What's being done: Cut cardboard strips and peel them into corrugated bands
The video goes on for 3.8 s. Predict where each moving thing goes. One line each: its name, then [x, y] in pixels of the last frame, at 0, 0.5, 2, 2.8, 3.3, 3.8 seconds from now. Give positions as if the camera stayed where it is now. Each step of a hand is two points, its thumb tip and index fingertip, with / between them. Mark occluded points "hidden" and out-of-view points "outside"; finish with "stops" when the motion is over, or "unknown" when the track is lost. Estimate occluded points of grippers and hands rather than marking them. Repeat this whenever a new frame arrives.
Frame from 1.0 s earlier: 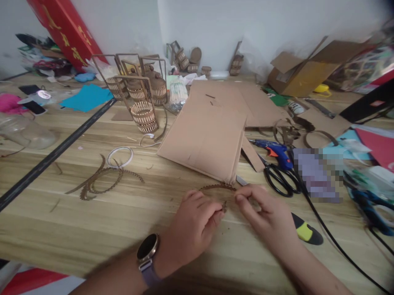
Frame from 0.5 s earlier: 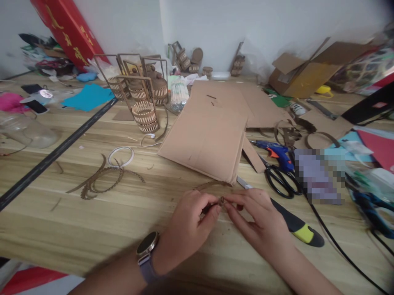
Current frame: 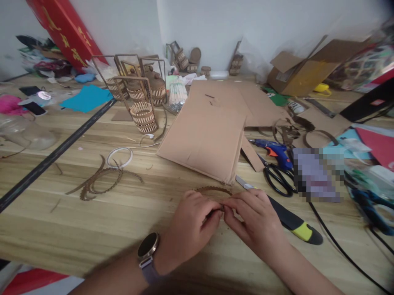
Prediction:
thin curled corrugated band: [215, 189] [217, 191] [124, 151] stops
large cardboard sheet: [204, 141] [204, 141] [204, 141] [218, 138] [225, 137] [219, 167]
flat wide cardboard strip: [251, 152] [251, 152] [251, 152] [270, 146] [284, 140] [336, 80]
left hand: [219, 209]/[222, 216] [216, 209]/[220, 215] [167, 171]/[169, 162] unknown
right hand: [228, 202]/[222, 207] [232, 198]/[231, 206] [246, 196]/[247, 184] unknown

